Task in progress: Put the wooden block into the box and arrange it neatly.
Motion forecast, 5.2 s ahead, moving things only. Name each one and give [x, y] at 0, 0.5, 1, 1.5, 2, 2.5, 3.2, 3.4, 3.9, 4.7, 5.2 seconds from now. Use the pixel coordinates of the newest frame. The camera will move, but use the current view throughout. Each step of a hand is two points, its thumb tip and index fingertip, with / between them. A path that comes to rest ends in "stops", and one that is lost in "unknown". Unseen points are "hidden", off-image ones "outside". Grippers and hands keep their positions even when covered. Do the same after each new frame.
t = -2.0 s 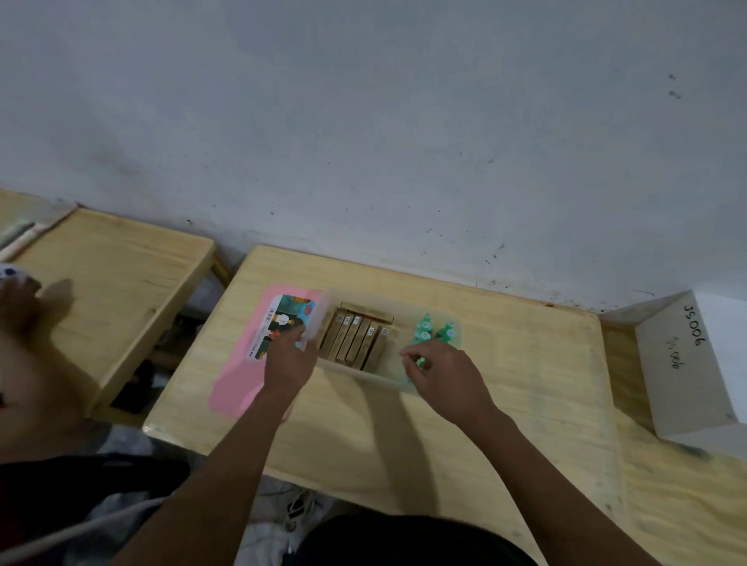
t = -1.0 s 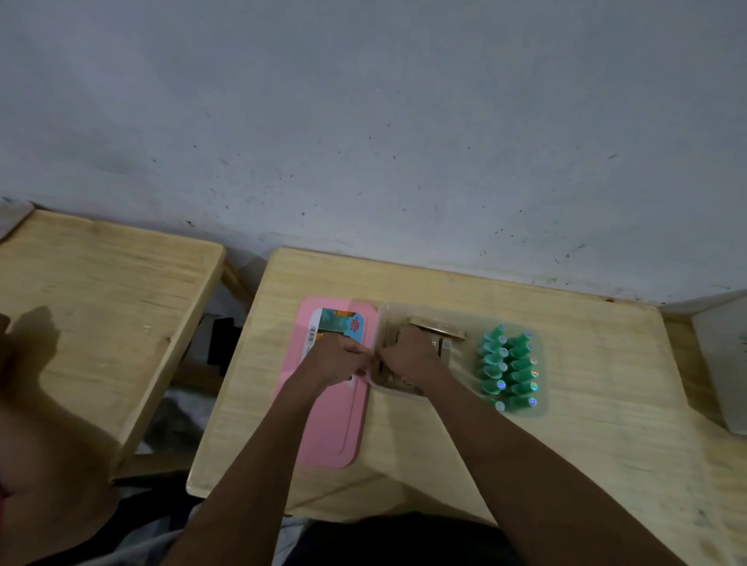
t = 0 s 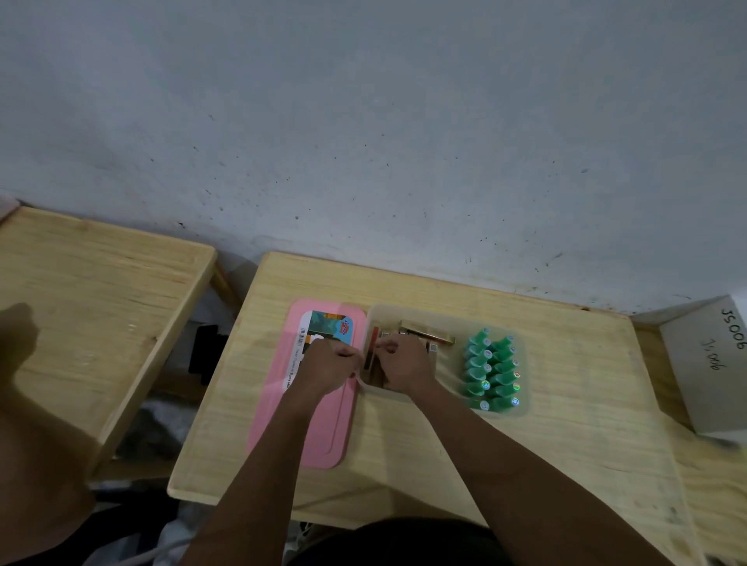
right hand: [381, 348]/[374, 346] [389, 345]/[384, 345] [387, 336]/[395, 331] [403, 333]/[409, 321] [391, 321]/[400, 338] [378, 325]/[396, 344] [380, 337]/[387, 330] [383, 342]/[380, 342] [395, 349]/[388, 331] [411, 346]/[410, 346] [411, 348]/[414, 352]

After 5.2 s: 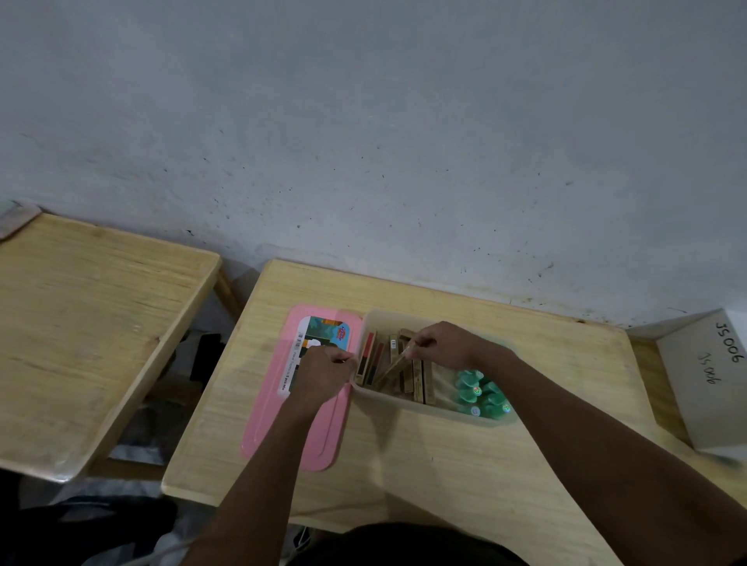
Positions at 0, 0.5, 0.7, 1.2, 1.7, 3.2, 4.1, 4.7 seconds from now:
slim wooden block with red and black face: [394, 366] [387, 350] [393, 350] [402, 358] [383, 359] stops
right hand: [404, 352]/[407, 356] [406, 334]/[406, 346] [408, 327]/[420, 354] [410, 319]/[432, 352] [382, 331]/[395, 347] [394, 349]/[399, 348] [398, 355]/[390, 354] [422, 380]/[414, 378]

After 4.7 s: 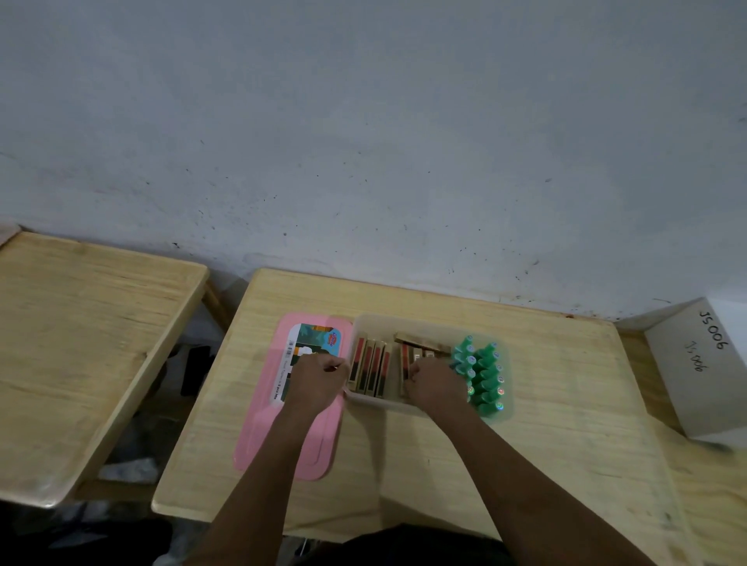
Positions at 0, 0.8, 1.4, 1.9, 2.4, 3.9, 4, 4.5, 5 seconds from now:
slim wooden block with red and black face: [405, 364] [405, 362] [408, 369] [413, 371] [387, 371] [379, 371] [390, 375] stops
slim wooden block with red and black face: [417, 357] hidden hidden hidden hidden hidden hidden [413, 372] [400, 369]
right hand: [415, 382]/[407, 381] [398, 373]/[395, 370] [409, 382]/[414, 388] [424, 365]/[407, 373] [394, 366]/[397, 385] [376, 357]/[371, 372] [392, 353]/[387, 357] [419, 374]/[418, 362] [399, 350]/[409, 341]

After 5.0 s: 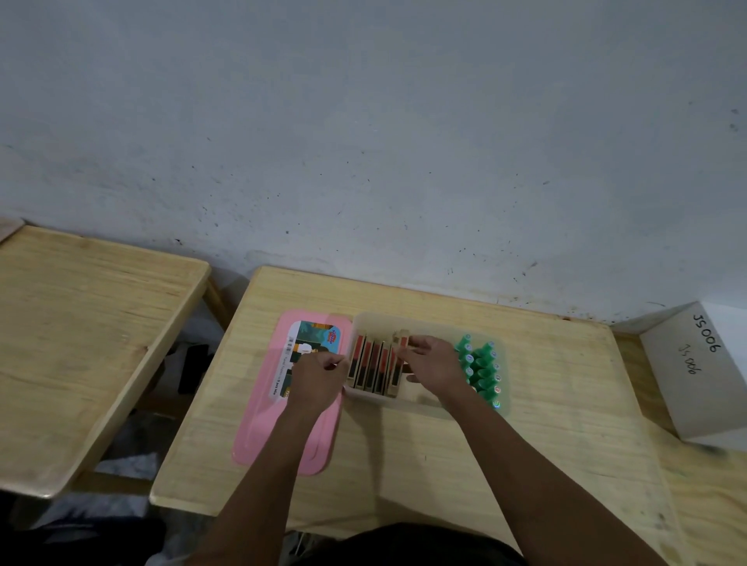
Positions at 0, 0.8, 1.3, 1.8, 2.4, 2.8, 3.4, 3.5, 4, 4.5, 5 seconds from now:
slim wooden block with red and black face: [423, 342] [423, 342] [419, 345] [415, 344] [395, 364] [392, 363] [389, 368] stops
right hand: [398, 348]/[408, 339] [390, 346]/[386, 351] [424, 348]/[417, 345] [425, 346]/[419, 347] [419, 380]/[414, 369] [397, 368]/[381, 358] [396, 350]/[400, 337] [392, 353]/[400, 333] [390, 358]/[388, 337] [386, 371]/[384, 372] [399, 349]/[401, 344]

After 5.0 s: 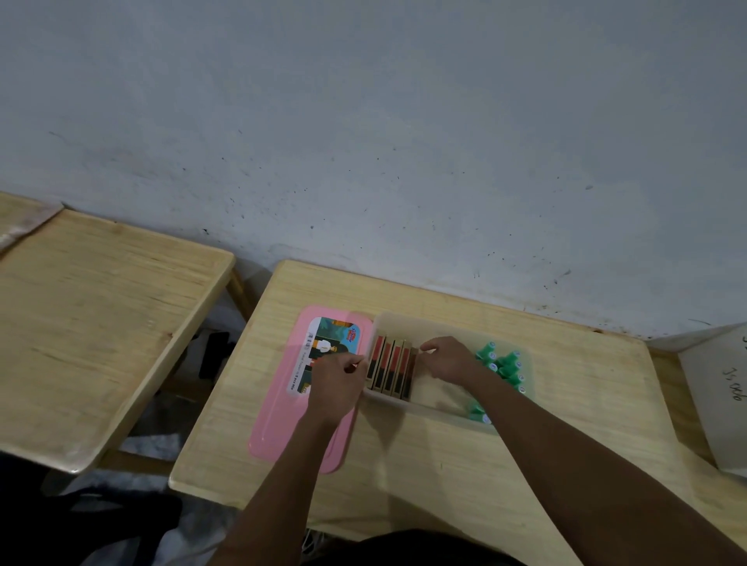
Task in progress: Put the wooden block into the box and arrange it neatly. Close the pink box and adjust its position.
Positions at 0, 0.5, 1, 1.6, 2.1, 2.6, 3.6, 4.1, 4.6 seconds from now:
pink box lid with picture label: [312, 387] [312, 387] [312, 387] [312, 387] [322, 387] [346, 284] [439, 366] [446, 373] [448, 370]
translucent plastic box: [448, 371] [446, 364] [443, 362] [456, 394] [456, 394] [456, 394] [456, 394] [455, 400] [458, 392]
left hand: [363, 359]/[361, 351] [364, 358]/[364, 357] [363, 359]/[363, 356] [321, 384]/[282, 379] [294, 367]/[278, 370] [315, 264]/[311, 266] [363, 351]/[350, 361] [376, 351]/[363, 364] [381, 349]/[369, 359]
right hand: [418, 353]/[420, 347] [391, 336]/[384, 337] [393, 326]/[386, 335] [409, 383]/[401, 378] [406, 401]/[407, 410] [420, 351]/[410, 352] [516, 347]/[521, 345] [525, 355]/[528, 350] [525, 353]/[517, 359]

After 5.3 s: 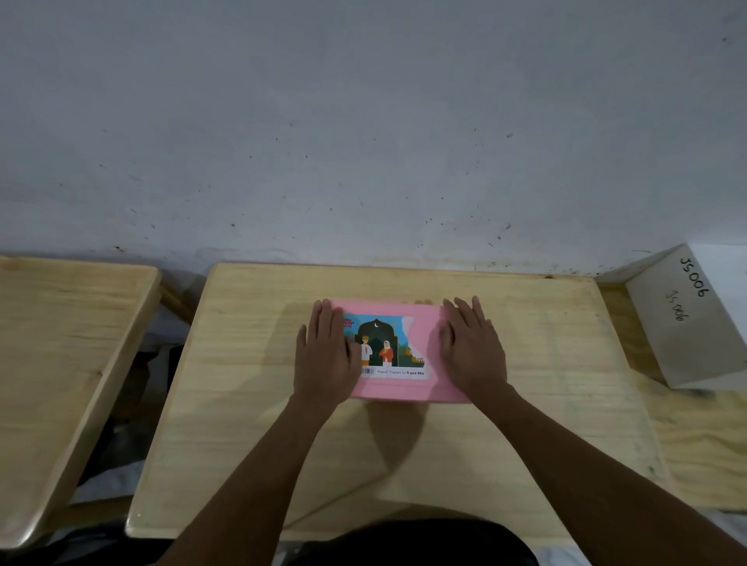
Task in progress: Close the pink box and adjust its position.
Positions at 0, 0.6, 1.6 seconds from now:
pink box lid with picture label: [397, 351] [400, 353] [420, 304]
translucent plastic box: [397, 373] [401, 355] [427, 313]
left hand: [350, 339]/[337, 312] [361, 335]/[357, 307] [345, 289]/[349, 314]
right hand: [448, 322]/[450, 302] [437, 326]/[452, 301] [493, 299]/[499, 283]

